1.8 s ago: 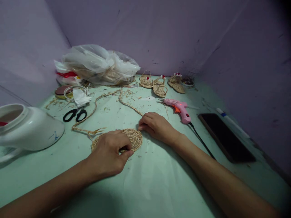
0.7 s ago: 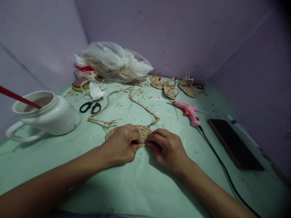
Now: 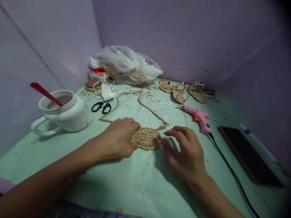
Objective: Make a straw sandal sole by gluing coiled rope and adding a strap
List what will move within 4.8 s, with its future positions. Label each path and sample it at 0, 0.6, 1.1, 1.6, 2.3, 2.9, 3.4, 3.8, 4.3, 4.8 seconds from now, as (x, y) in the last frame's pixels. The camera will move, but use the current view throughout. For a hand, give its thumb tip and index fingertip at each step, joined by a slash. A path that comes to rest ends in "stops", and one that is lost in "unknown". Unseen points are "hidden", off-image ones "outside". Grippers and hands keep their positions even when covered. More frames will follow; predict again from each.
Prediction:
coiled straw sandal sole: (140, 137) (141, 137) (139, 129) (142, 130) (142, 131) (142, 131) (142, 131) (143, 131) (138, 134) (149, 141)
braided straw rope: (139, 100) (139, 100) (144, 105) (145, 108) (146, 108) (146, 109) (147, 109) (145, 106) (143, 106) (139, 108)
left hand: (136, 143)/(139, 133) (133, 142)/(143, 135) (144, 138)/(145, 139) (145, 145)/(143, 147) (145, 146)/(142, 149) (144, 146)/(141, 149) (144, 146)/(140, 149) (143, 133)/(144, 137) (130, 127)/(120, 134) (137, 140)/(137, 143)
right hand: (165, 140)/(162, 136) (174, 132)/(172, 133) (162, 146)/(158, 141) (155, 149)/(153, 151) (155, 151)/(156, 152) (155, 150)/(155, 152) (154, 149)/(153, 149) (167, 138)/(165, 137) (164, 145)/(162, 144) (157, 146)/(162, 132)

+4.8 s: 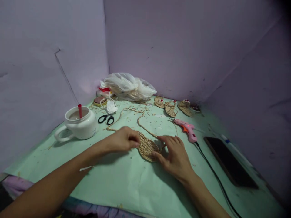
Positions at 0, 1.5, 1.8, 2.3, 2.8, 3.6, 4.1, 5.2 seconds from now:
coiled straw sandal sole: (145, 146) (143, 144) (144, 142) (143, 144) (143, 144) (145, 152) (143, 155) (143, 155)
left hand: (136, 145)/(136, 148) (139, 149)/(142, 149) (140, 149)/(142, 147) (136, 130)/(136, 125) (131, 126)/(129, 127) (140, 141)/(138, 145) (137, 134)/(130, 145) (140, 138)/(133, 151)
right hand: (152, 151)/(156, 139) (143, 151)/(140, 154) (145, 151)/(141, 152) (187, 129)/(188, 128) (189, 129)/(190, 128) (163, 144)/(161, 137) (171, 135)/(171, 132) (167, 141)/(165, 140)

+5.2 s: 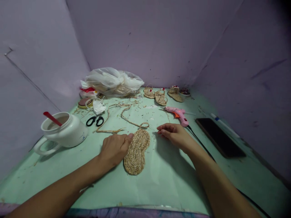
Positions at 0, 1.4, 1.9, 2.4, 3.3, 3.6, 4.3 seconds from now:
coiled straw sandal sole: (137, 151) (137, 150) (141, 147) (137, 139) (139, 147) stops
left hand: (131, 134)/(126, 148) (132, 138)/(126, 148) (145, 165)/(139, 140) (132, 137)/(140, 133) (128, 136)/(125, 138) (127, 134)/(126, 137) (137, 173)/(132, 183)
right hand: (160, 131)/(157, 130) (148, 145)/(144, 136) (152, 136)/(150, 133) (149, 136)/(150, 134) (152, 140)/(153, 140) (152, 140)/(153, 139) (177, 217)/(149, 190)

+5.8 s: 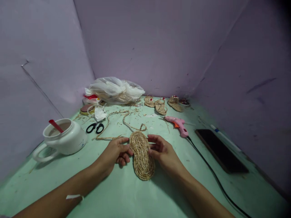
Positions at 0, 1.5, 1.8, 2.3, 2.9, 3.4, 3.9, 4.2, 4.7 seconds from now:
coiled straw sandal sole: (142, 154) (138, 143) stops
right hand: (147, 151)/(147, 139) (156, 146)/(149, 135) (153, 150)/(148, 137) (151, 150)/(148, 138) (151, 150)/(151, 143) (152, 148)/(151, 142) stops

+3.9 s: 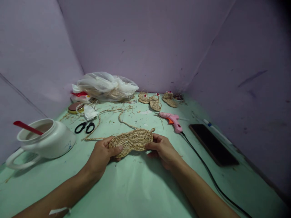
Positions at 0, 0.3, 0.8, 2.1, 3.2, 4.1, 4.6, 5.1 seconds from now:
coiled straw sandal sole: (131, 142) (131, 142) (131, 142) (131, 142) (129, 139) (133, 141) (131, 160) (126, 143)
braided straw rope: (119, 117) (119, 117) (119, 117) (119, 117) (119, 117) (104, 119) (106, 132) (131, 132)
left hand: (127, 147)/(125, 140) (127, 147)/(125, 140) (127, 147)/(125, 141) (127, 149)/(126, 139) (122, 143)/(123, 138) (132, 167)/(135, 170) (122, 203)/(139, 198) (123, 157)/(118, 166)
right hand: (144, 146)/(144, 140) (145, 146)/(144, 140) (144, 145)/(145, 139) (144, 143)/(145, 140) (146, 133)/(147, 136) (130, 143)/(127, 140) (114, 128)/(113, 124) unknown

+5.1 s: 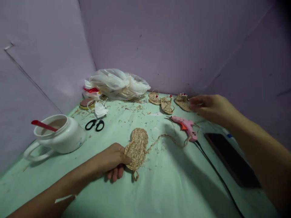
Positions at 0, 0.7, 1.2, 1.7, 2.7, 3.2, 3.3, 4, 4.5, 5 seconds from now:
coiled straw sandal sole: (137, 148) (123, 123) (124, 125) (126, 128) (135, 131) (137, 139) (138, 138) (133, 131) stops
braided straw rope: (142, 135) (173, 138) (187, 118) (172, 118) (206, 160) stops
pink hot glue gun: (186, 125) (185, 123) (221, 106) (245, 106) (163, 121) (197, 130) (186, 125) (174, 151) (166, 157) (166, 157)
left hand: (134, 163)/(128, 172) (122, 133)/(122, 136) (125, 134)/(122, 139) (127, 135)/(123, 141) (133, 138)/(126, 144) (134, 142)/(128, 138) (136, 143)/(131, 132) (130, 132)/(130, 131) (131, 134)/(130, 132) (131, 135)/(129, 132)

